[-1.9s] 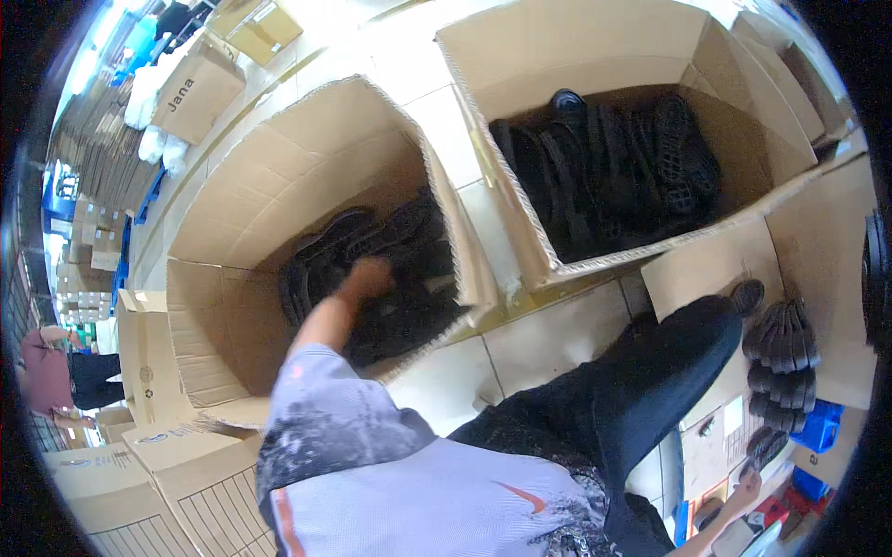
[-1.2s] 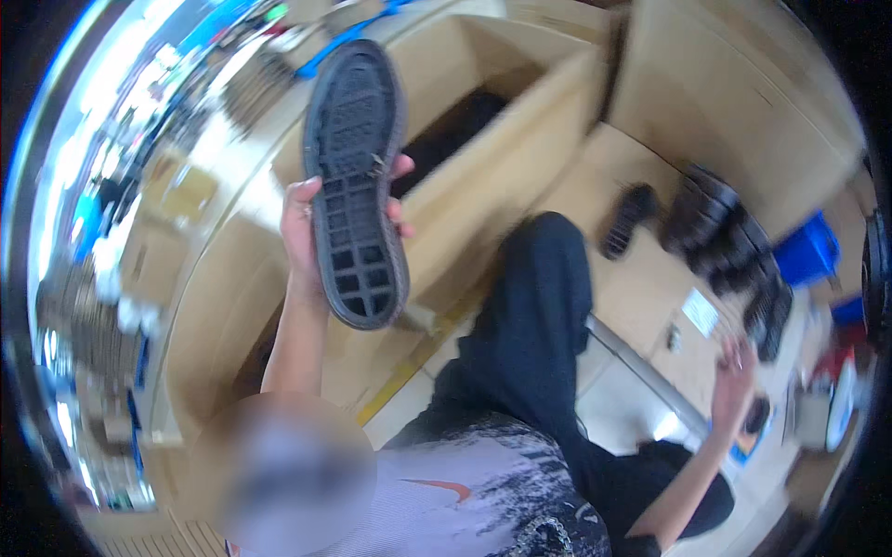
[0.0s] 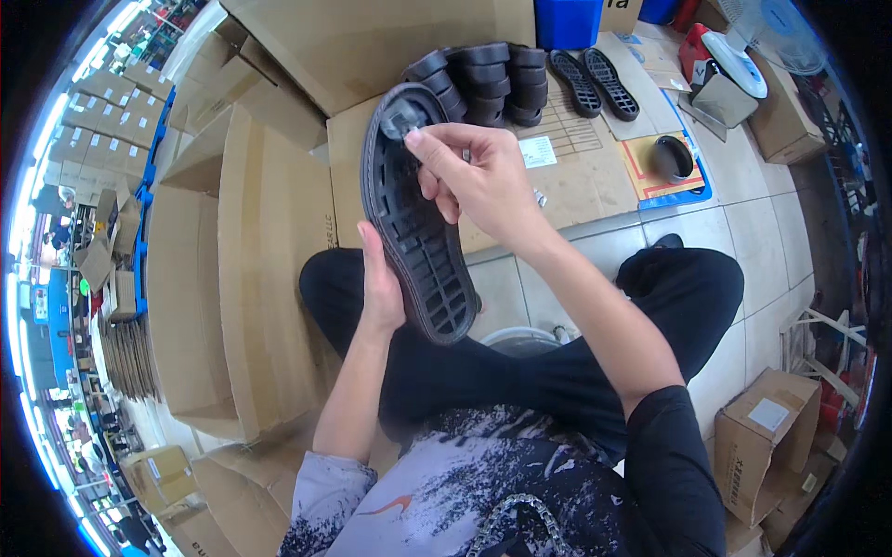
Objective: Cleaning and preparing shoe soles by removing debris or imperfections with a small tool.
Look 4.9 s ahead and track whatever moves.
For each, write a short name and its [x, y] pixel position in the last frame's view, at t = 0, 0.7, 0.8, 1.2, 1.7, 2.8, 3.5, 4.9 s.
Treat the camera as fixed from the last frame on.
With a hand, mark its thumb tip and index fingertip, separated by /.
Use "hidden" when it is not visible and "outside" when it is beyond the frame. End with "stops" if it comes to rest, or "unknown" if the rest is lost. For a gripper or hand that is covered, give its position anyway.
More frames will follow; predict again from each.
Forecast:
dark rubber shoe sole: [415, 223] [373, 199] [392, 204] [413, 229] [401, 218] [405, 223] [412, 226] [378, 155]
metal clip with gray swab: [404, 123] [453, 268] [444, 202] [413, 105] [433, 167] [407, 214] [428, 258] [597, 162]
left hand: [351, 223]/[429, 199] [296, 195]/[378, 156] [316, 197]/[404, 172] [335, 211]/[440, 200] [342, 220]/[414, 205] [339, 207]/[406, 184] [355, 203]/[418, 190] [353, 159]/[375, 156]
right hand: [416, 139]/[409, 159] [466, 281]/[486, 269] [472, 221]/[489, 205] [466, 119]/[448, 86] [468, 187]/[472, 180] [420, 234]/[426, 219] [446, 265]/[441, 250] [604, 175]/[604, 157]

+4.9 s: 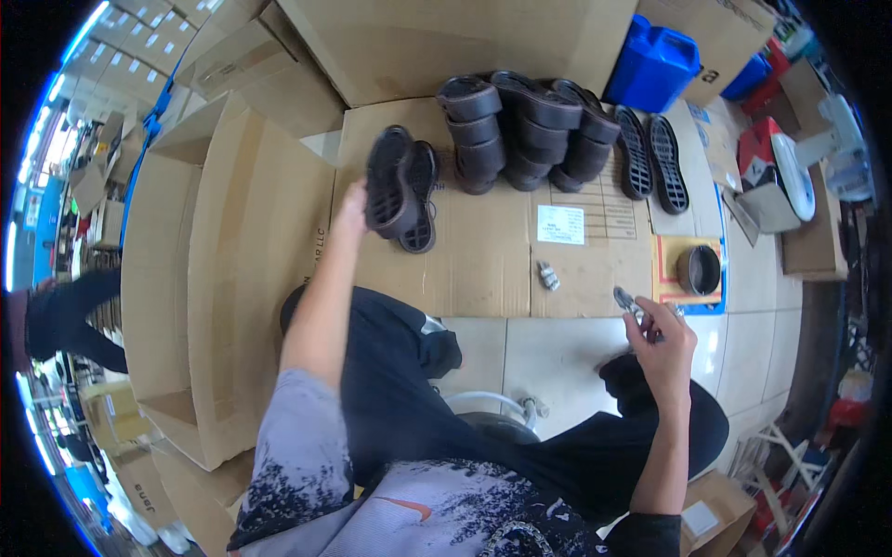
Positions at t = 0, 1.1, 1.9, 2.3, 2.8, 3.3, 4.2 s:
dark rubber shoe sole: [390, 181] [419, 144] stops
metal clip with gray swab: [630, 304] [592, 301] hidden hidden [614, 272] [713, 279] [697, 265]
left hand: [361, 176]/[387, 177] [374, 130]/[378, 137] [228, 469]/[237, 476] [339, 469]/[327, 463] [360, 374]/[348, 340] [392, 346]/[381, 315] [355, 312]/[351, 309]
right hand: [631, 321]/[640, 302] [593, 316]/[599, 299] [604, 225]/[608, 218] [586, 228]/[594, 226] [618, 289]/[625, 296] [710, 281]/[713, 287] [704, 272]/[707, 271]

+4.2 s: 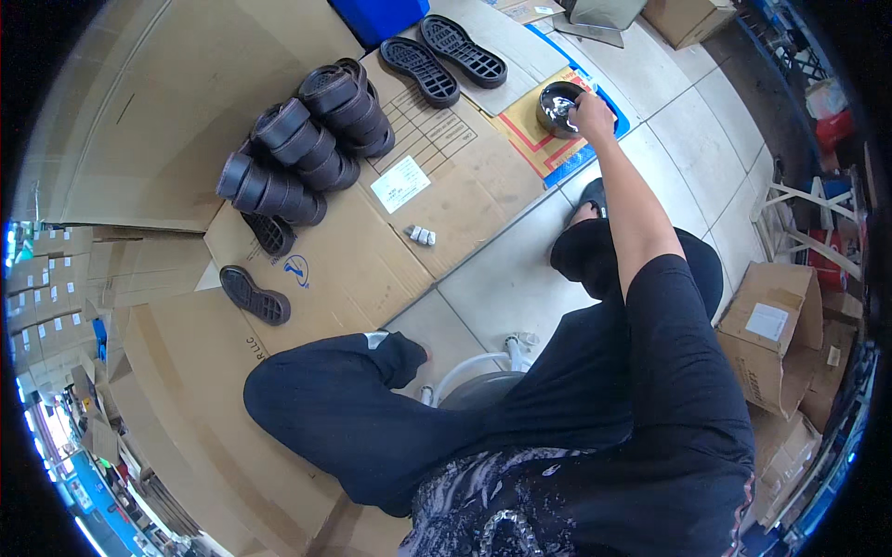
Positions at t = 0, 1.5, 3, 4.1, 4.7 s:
dark rubber shoe sole: hidden [318, 368] [307, 375] [292, 366] [280, 373]
metal clip with gray swab: [567, 107] [250, 332] [239, 357] [322, 411] [325, 433]
left hand: [271, 390]/[281, 385] [265, 408]/[311, 364] [247, 408]/[308, 374] [238, 401]/[286, 361] [232, 409]/[265, 363]
right hand: [578, 108]/[582, 105] [260, 339]/[267, 336] [268, 363]/[265, 347] [362, 412]/[343, 404] [346, 445]/[339, 423]

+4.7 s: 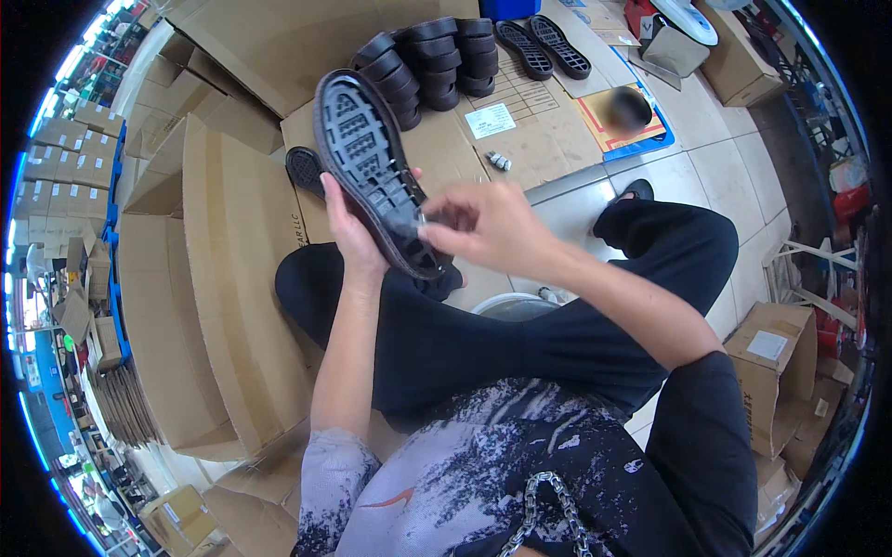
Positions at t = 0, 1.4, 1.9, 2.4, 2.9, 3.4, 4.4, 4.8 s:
dark rubber shoe sole: [376, 175] [379, 178] [350, 128] [356, 110] stops
dark rubber shoe sole: hidden hidden hidden hidden hidden hidden outside [224, 284]
metal clip with gray swab: [414, 221] [443, 240] [552, 168] [552, 173] [502, 123] [533, 45] [547, 110] [522, 118]
left hand: [320, 175]/[381, 148] [332, 174]/[378, 152] [326, 130]/[337, 131] [331, 101]/[334, 107] [77, 375]/[79, 359] [354, 457]/[352, 455] outside/[228, 555] [187, 303]/[240, 255]
right hand: [432, 237]/[431, 217] [465, 244]/[464, 227] [561, 179]/[564, 164] [561, 181]/[562, 165] [516, 125]/[513, 121] [543, 51]/[542, 50] [566, 113]/[553, 121] [546, 127]/[526, 135]

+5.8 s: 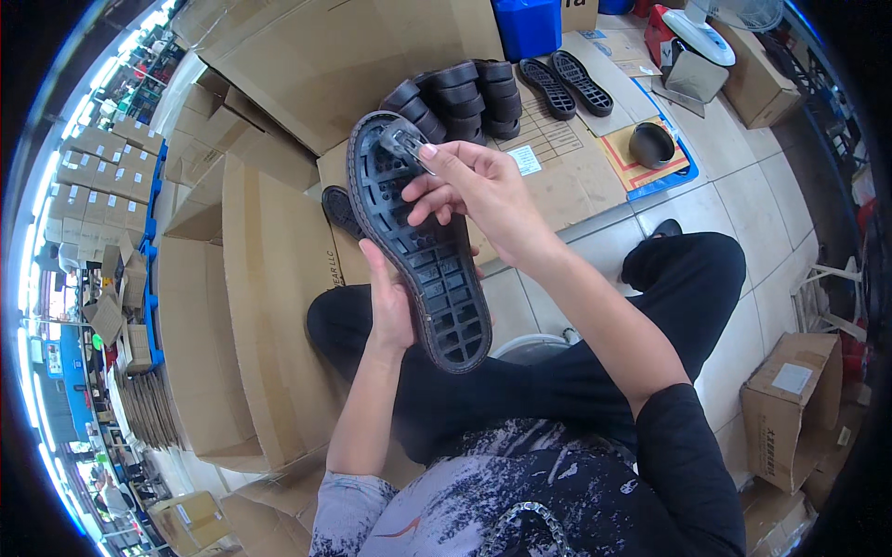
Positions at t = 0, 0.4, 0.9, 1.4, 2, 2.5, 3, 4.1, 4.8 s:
dark rubber shoe sole: [421, 244] [429, 247] [374, 229] [421, 247] [397, 232] [374, 226] [396, 237] [511, 216] [527, 90]
metal clip with gray swab: [408, 143] [395, 149] [424, 327] [395, 147] [438, 256] [434, 315] [425, 296] [589, 157] [678, 164]
left hand: [354, 244]/[453, 228] [369, 238]/[458, 232] [309, 232]/[407, 204] [353, 240]/[458, 241] [335, 235]/[422, 221] [319, 238]/[403, 205] [341, 231]/[419, 209] [482, 181]/[528, 196] [510, 74]/[516, 80]
right hand: [428, 147]/[418, 169] [412, 161]/[408, 176] [445, 335]/[456, 329] [437, 159]/[438, 140] [483, 276]/[465, 244] [446, 321]/[437, 296] [445, 310]/[450, 297] [597, 178]/[600, 160] [682, 175]/[689, 160]

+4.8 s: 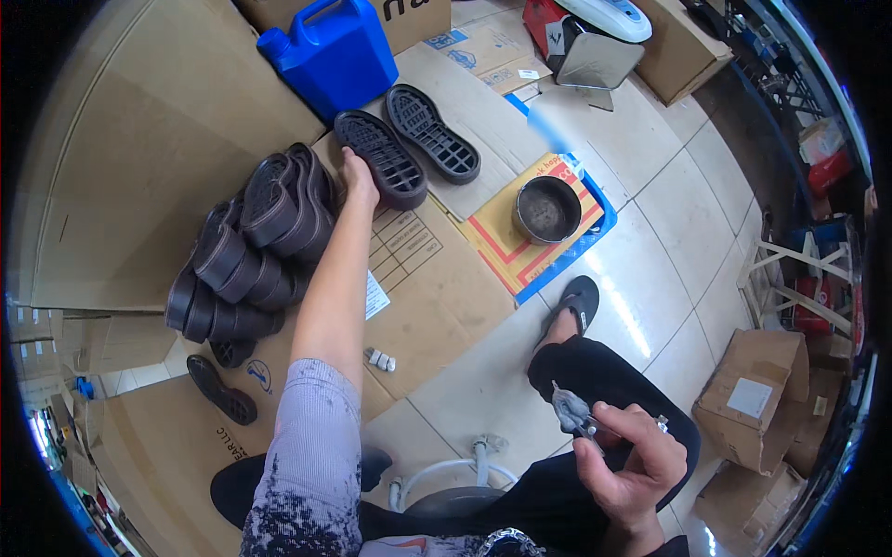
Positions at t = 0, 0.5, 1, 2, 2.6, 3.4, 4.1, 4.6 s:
dark rubber shoe sole: [379, 159] [387, 192] stops
metal clip with gray swab: [576, 415] [502, 379] [376, 239] [300, 396] [340, 423] [233, 538] outside outside
left hand: [348, 149]/[362, 150] [301, 454]/[305, 418] outside outside unknown
right hand: [578, 440]/[599, 406] [527, 409]/[527, 376] [394, 253]/[389, 235] [320, 406]/[336, 409] [365, 437]/[355, 427] [243, 543]/[249, 541] outside outside

